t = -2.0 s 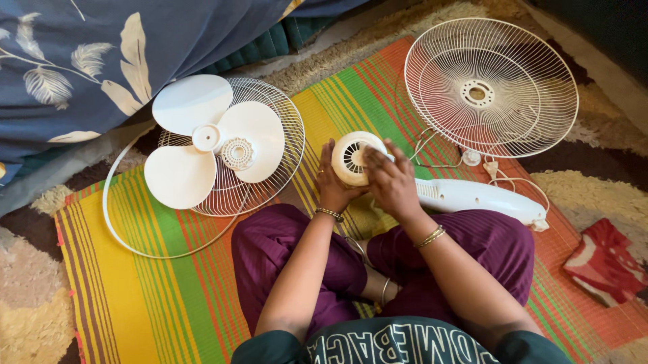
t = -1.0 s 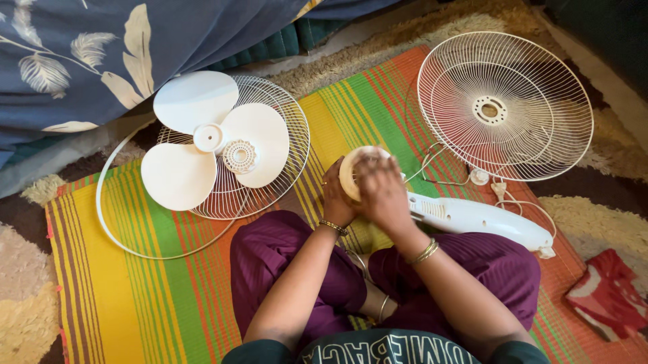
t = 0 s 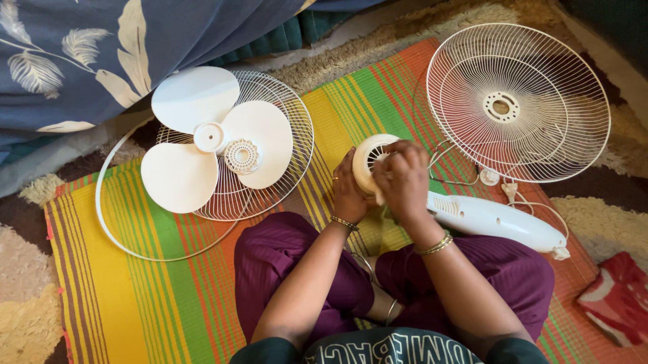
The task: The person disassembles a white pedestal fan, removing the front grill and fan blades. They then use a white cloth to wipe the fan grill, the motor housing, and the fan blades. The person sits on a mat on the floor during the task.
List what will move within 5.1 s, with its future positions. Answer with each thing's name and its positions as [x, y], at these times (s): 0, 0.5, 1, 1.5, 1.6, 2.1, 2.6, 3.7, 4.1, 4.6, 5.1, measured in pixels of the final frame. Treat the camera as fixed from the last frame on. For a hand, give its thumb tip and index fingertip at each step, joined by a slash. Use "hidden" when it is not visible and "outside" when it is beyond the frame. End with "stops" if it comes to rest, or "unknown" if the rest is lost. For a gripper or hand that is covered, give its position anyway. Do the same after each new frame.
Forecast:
white fan motor housing with attached base: [377, 164] [374, 161] [378, 160] [389, 154] [390, 154] [377, 161] [381, 160] [395, 148] [389, 157] [381, 165] [376, 182]
small white cloth: [379, 192] [377, 188] [380, 167] hidden hidden hidden [404, 124] [353, 157] [350, 171] [384, 151] [363, 164]
left hand: [384, 194]/[350, 152] [383, 181]/[330, 154] [376, 185]/[342, 156] [385, 175]/[358, 150] [389, 179]/[353, 149] [395, 188]/[342, 149] [394, 191]/[342, 151] [387, 182]/[357, 153] [382, 185]/[361, 152] [376, 184]/[356, 153] [362, 165]/[360, 142]
right hand: [378, 163]/[388, 165] [365, 184]/[378, 160] [367, 185]/[371, 168] [345, 154]/[346, 144] [348, 145]/[353, 140] [365, 114]/[378, 125] [405, 125]/[405, 129] [352, 162]/[355, 147] [352, 175]/[349, 145] [379, 146]/[378, 134] [370, 164]/[370, 149]

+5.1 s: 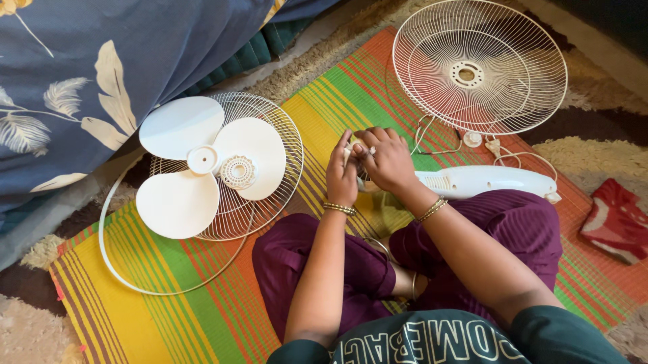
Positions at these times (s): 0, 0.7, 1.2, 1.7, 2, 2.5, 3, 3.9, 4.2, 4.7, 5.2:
white fan motor housing with attached base: [371, 165] [371, 169] [366, 169] [368, 166] [366, 165] [370, 153] [371, 150] [374, 138] [385, 138] [373, 158] [374, 152]
small white cloth: [354, 151] [356, 150] [346, 157] [337, 163] [339, 163] [343, 163] [340, 161] [341, 154] [352, 160] [350, 166] [355, 160]
left hand: [354, 152]/[347, 130] [347, 150]/[348, 140] [332, 158]/[337, 149] [341, 158]/[346, 148] [340, 161]/[345, 148] [349, 171]/[337, 152] [347, 167]/[323, 156] [339, 159]/[341, 148] [352, 171]/[344, 156] [350, 173]/[342, 182] [357, 165]/[349, 176]
right hand: [361, 148]/[358, 134] [365, 139]/[363, 138] [364, 137]/[364, 136] [364, 133]/[367, 134] [363, 132]/[366, 133] [365, 117]/[372, 120] [369, 112]/[374, 115] [389, 161]/[402, 118] [407, 150]/[412, 110] [393, 138]/[389, 127] [388, 133]/[397, 120]

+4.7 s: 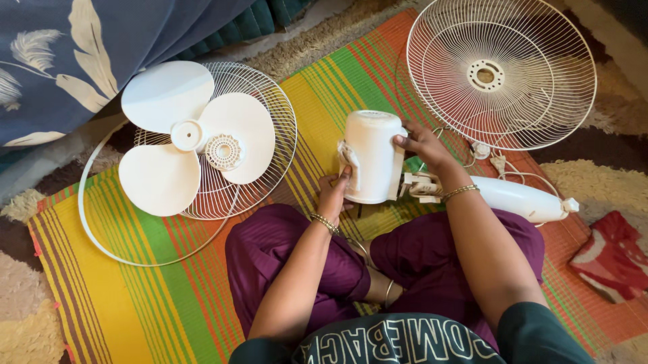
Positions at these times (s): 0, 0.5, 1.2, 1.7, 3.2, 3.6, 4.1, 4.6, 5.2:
white fan motor housing with attached base: [373, 157] [375, 149] [375, 141] [376, 137] [373, 133] stops
small white cloth: [348, 162] [355, 155] [359, 148] [365, 159] [374, 154] [378, 131] [382, 102] [382, 103] [384, 109]
left hand: [347, 169]/[338, 177] [356, 161]/[347, 171] [362, 162]/[342, 164] [366, 167]/[353, 154] [365, 181]/[357, 144] [363, 182]/[358, 144] [363, 183]/[359, 144] [365, 185]/[359, 144] [384, 178]/[355, 144]
right hand: [396, 139]/[394, 125] [392, 132]/[404, 119] [391, 141]/[408, 118] [373, 158]/[370, 149] [379, 154]/[371, 133] [377, 135]/[368, 122] [379, 112]/[374, 97] [381, 114]/[376, 97] [380, 120]/[376, 103]

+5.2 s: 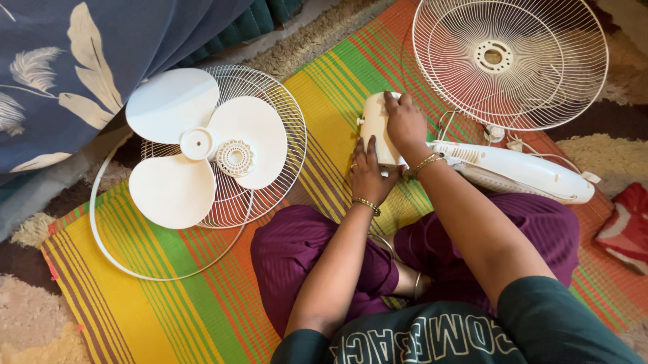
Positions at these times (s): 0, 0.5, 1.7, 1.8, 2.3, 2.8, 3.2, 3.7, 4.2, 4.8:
small white cloth: [395, 98] hidden [405, 152] [404, 153] [383, 162] [380, 164] [391, 163] [378, 160] [389, 162] [387, 161]
left hand: [402, 168]/[370, 137] [393, 174]/[366, 138] [378, 161]/[374, 151] [377, 160]/[375, 152] [374, 162]/[372, 153] [371, 163]/[371, 154] [371, 162]/[366, 153] stops
right hand: [392, 110]/[386, 92] [400, 155]/[388, 135] [402, 154]/[407, 147] [401, 154]/[407, 148] [388, 158]/[387, 152] [388, 166]/[386, 161] [397, 159]/[396, 153] [384, 157]/[383, 153] [394, 157]/[401, 152] [390, 157]/[396, 151]

